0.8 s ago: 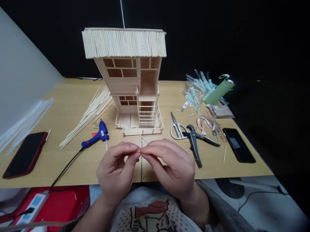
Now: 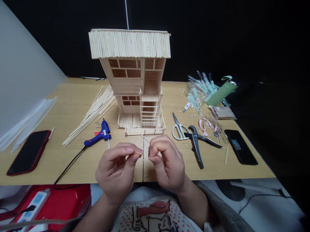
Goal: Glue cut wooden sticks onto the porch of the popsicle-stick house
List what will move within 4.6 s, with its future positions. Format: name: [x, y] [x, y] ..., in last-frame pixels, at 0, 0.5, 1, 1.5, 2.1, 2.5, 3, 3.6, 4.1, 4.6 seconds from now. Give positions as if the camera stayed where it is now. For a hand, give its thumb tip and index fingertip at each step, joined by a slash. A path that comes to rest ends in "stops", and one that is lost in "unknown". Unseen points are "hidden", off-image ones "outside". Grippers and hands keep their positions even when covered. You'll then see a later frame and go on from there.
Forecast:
thin cut wooden stick: [147, 140] [147, 140] [147, 140] [147, 140] [147, 140] [147, 140] [147, 140] [144, 145] [161, 117] [152, 84]
left hand: [138, 153]/[133, 152] [140, 154]/[137, 154] [139, 148]/[141, 146] [139, 149]/[141, 149] [135, 153]/[137, 157] [138, 153]/[137, 157] [145, 163]/[144, 174] [139, 152]/[138, 152] [153, 119]/[153, 116] [147, 88]/[147, 87]
right hand: [151, 155]/[149, 159] [146, 153]/[144, 154] [154, 152]/[150, 156] [146, 151]/[143, 154] [143, 152]/[141, 156] [144, 149]/[140, 153] [157, 142]/[155, 142] [153, 145]/[149, 147] [154, 125]/[150, 126] [148, 93]/[145, 95]

